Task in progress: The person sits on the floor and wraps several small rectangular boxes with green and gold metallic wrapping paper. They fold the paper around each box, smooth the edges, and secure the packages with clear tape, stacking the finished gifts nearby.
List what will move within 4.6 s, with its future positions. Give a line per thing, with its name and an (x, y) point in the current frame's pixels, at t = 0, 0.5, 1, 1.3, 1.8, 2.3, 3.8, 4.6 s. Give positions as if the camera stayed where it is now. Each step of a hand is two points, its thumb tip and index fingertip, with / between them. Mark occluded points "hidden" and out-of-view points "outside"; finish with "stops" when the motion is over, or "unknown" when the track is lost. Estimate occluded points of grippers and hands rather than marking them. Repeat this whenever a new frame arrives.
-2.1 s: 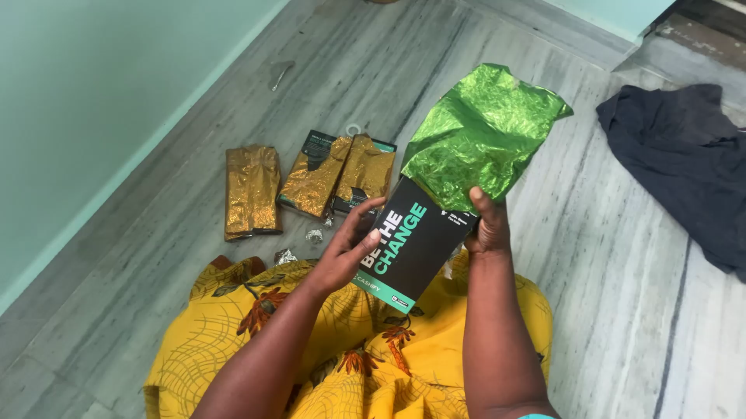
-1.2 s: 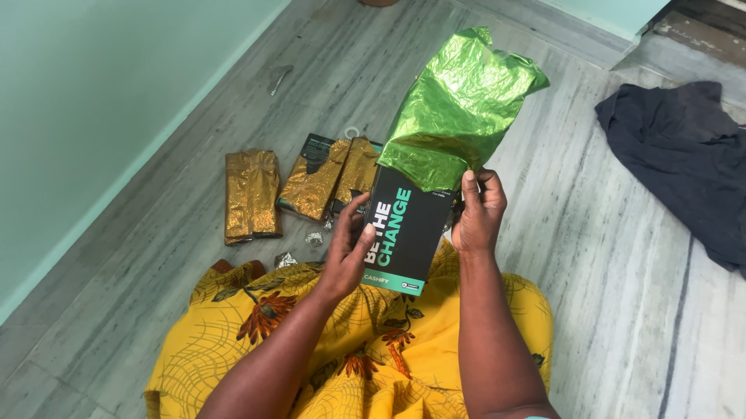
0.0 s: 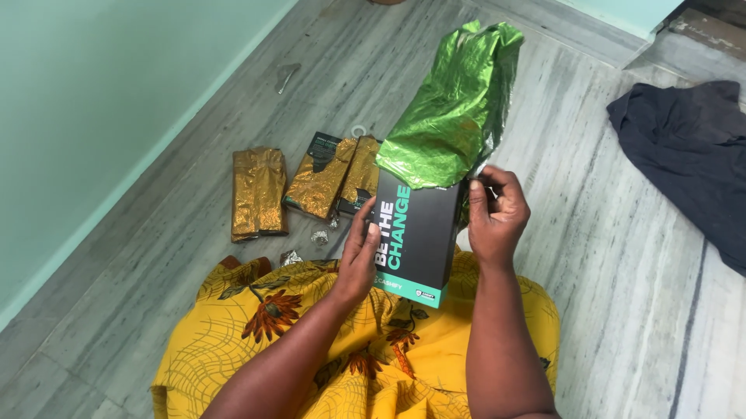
black and teal Cashify box: (418, 233) (432, 248) (407, 221) (391, 236) (377, 227) (381, 222) (389, 222) (450, 210)
green metallic wrapping paper: (455, 111) (500, 150) (425, 130) (375, 160) (346, 163) (332, 190) (380, 230) (421, 222)
left hand: (375, 228)/(373, 198) (389, 234)/(396, 210) (371, 212)/(354, 183) (367, 219)/(356, 187) (350, 205)/(344, 203) (359, 215)/(356, 219) (359, 233)/(344, 207) (311, 194)/(324, 173)
right hand: (474, 182)/(481, 170) (530, 192)/(506, 165) (447, 187)/(434, 171) (403, 209)/(407, 179) (433, 257)/(398, 175) (400, 239)/(401, 178) (402, 221)/(400, 182) (504, 185)/(473, 163)

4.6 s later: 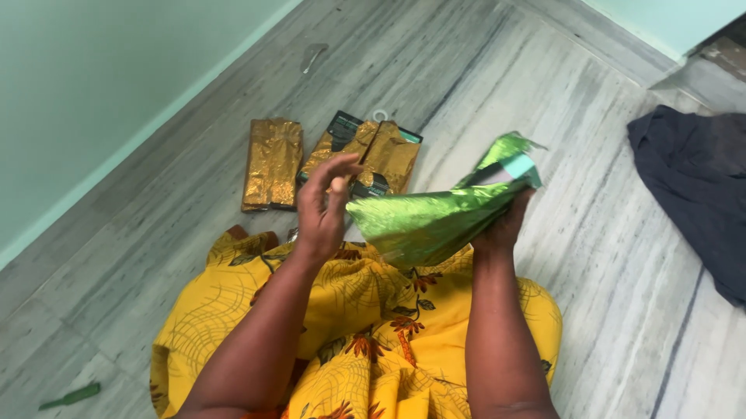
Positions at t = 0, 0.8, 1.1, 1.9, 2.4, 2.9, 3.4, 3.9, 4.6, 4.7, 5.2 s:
black and teal Cashify box: (472, 209) (503, 234) (507, 243) (501, 254) (442, 198) (300, 149) (426, 193) (451, 203) (430, 218) (428, 209) (429, 232)
green metallic wrapping paper: (441, 218) (528, 225) (530, 249) (516, 260) (447, 192) (292, 135) (438, 194) (437, 208) (413, 221) (408, 216) (428, 227)
left hand: (345, 175)/(357, 153) (464, 327)/(476, 315) (458, 300)/(455, 289) (443, 267)/(428, 225) (426, 234)/(395, 215) (297, 159)/(316, 160) (413, 232)/(383, 188) (410, 238)/(395, 193) (387, 232)/(387, 196) (389, 232)/(384, 194) (379, 220)/(390, 206)
right hand: (534, 194)/(504, 166) (557, 219)/(546, 181) (565, 223)/(545, 194) (521, 202)/(515, 203) (518, 176)/(506, 175) (470, 184)/(471, 184) (514, 168)/(515, 164) (478, 210)/(498, 159) (554, 224)/(541, 217) (569, 229)/(554, 224) (521, 225)/(513, 222)

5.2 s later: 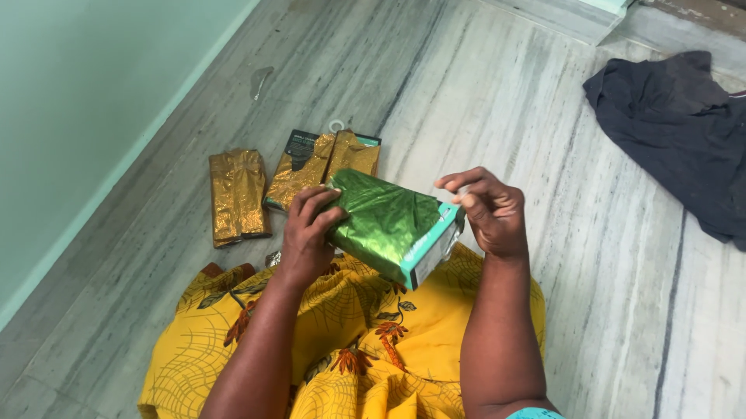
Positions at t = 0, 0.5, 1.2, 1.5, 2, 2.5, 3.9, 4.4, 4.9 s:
black and teal Cashify box: (390, 227) (363, 216) (362, 225) (359, 220) (363, 192) (356, 198) (368, 219) (357, 192) (341, 196)
green metallic wrapping paper: (382, 223) (360, 213) (360, 222) (356, 216) (363, 187) (356, 196) (383, 215) (362, 184) (345, 184)
left hand: (341, 227)/(344, 211) (335, 224)/(332, 223) (344, 224)/(345, 226) (334, 212)/(290, 183) (345, 216)/(323, 181) (344, 223)/(325, 192) (357, 241)/(355, 214) (341, 217)/(318, 186) (323, 203)/(310, 178)
right hand: (466, 200)/(458, 199) (435, 215)/(426, 213) (412, 232)/(386, 178) (389, 229)/(373, 197) (378, 221)/(388, 168) (376, 205)/(390, 192) (460, 176)/(459, 175) (402, 204)/(406, 205) (365, 213)/(362, 198)

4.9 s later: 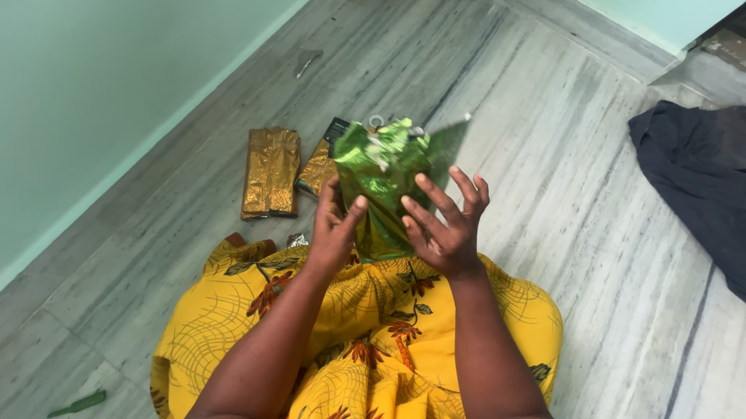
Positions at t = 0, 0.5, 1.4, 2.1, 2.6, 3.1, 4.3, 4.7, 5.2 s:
black and teal Cashify box: (382, 196) (363, 189) (366, 183) (416, 189) (398, 203) (403, 206) (403, 219) stops
green metallic wrapping paper: (388, 184) (369, 172) (372, 175) (421, 184) (399, 198) (416, 196) (402, 214) stops
left hand: (364, 199)/(351, 172) (343, 191)/(325, 171) (358, 207)/(330, 180) (395, 222)/(389, 192) (347, 182)/(355, 156) (394, 213)/(405, 188) (369, 209)/(350, 199) (353, 198)/(347, 194) (308, 175)/(312, 175)
right hand: (406, 216)/(405, 200) (362, 286)/(364, 256) (379, 240)/(418, 183) (424, 198)/(430, 187) (403, 208)/(410, 189) (415, 216)/(421, 190) (409, 233)/(413, 196) (402, 234)/(409, 194) (414, 225)/(422, 188)

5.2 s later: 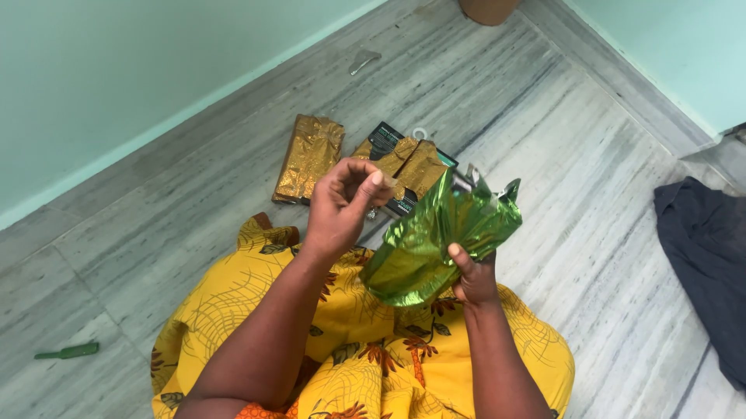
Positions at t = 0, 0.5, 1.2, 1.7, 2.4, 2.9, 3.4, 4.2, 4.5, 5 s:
black and teal Cashify box: (437, 241) (433, 237) (433, 237) (434, 236) (423, 238) (412, 241) (390, 208) (361, 171) (360, 169) (365, 176)
green metallic wrapping paper: (439, 239) (450, 227) (451, 226) (451, 226) (437, 230) (410, 241) (383, 203) (355, 166) stops
left hand: (378, 176)/(379, 176) (432, 233)/(431, 226) (431, 243)/(436, 236) (432, 248)/(438, 235) (412, 230)/(431, 221) (415, 224)/(390, 178) (368, 175)/(342, 173) (314, 159)/(324, 158) (303, 163)/(317, 156) (311, 161)/(335, 154)
right hand: (453, 249)/(466, 215) (436, 239)/(450, 228) (435, 240)/(445, 227) (438, 241)/(440, 234) (421, 247)/(432, 228) (467, 243)/(433, 216) (462, 254)/(461, 214) (415, 248)/(419, 244) (411, 251)/(413, 241) (426, 254)/(433, 261)

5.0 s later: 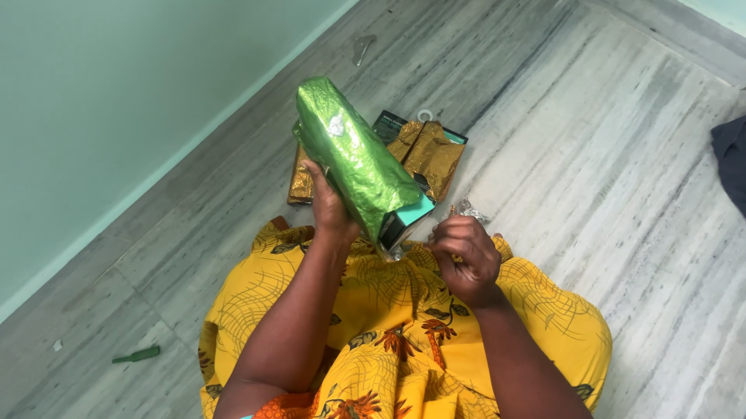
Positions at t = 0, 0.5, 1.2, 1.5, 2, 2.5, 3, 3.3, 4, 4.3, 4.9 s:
black and teal Cashify box: (364, 169) (384, 190) (433, 214) (435, 214) (426, 233) (425, 244) (412, 262) (408, 264) (431, 240) stops
green metallic wrapping paper: (353, 161) (381, 182) (413, 205) (413, 214) (413, 247) (417, 263) (390, 272) (386, 275) (426, 262) stops
left hand: (303, 166)/(334, 152) (337, 164)/(382, 167) (363, 200)/(379, 155) (437, 243)/(424, 176) (422, 235)/(422, 195) (422, 226)/(425, 216) (409, 226)/(411, 214) (414, 241)/(417, 224) (425, 237)/(424, 217) (417, 219)/(417, 216) (419, 218)/(424, 212)
right hand: (429, 239)/(435, 245) (413, 276)/(444, 239) (448, 228)/(475, 204) (451, 215)/(477, 198) (443, 231)/(445, 199) (431, 249)/(446, 209) (420, 282)/(430, 213) (414, 281)/(430, 207) (445, 226)/(452, 210) (455, 218)/(460, 203) (446, 219)/(460, 200)

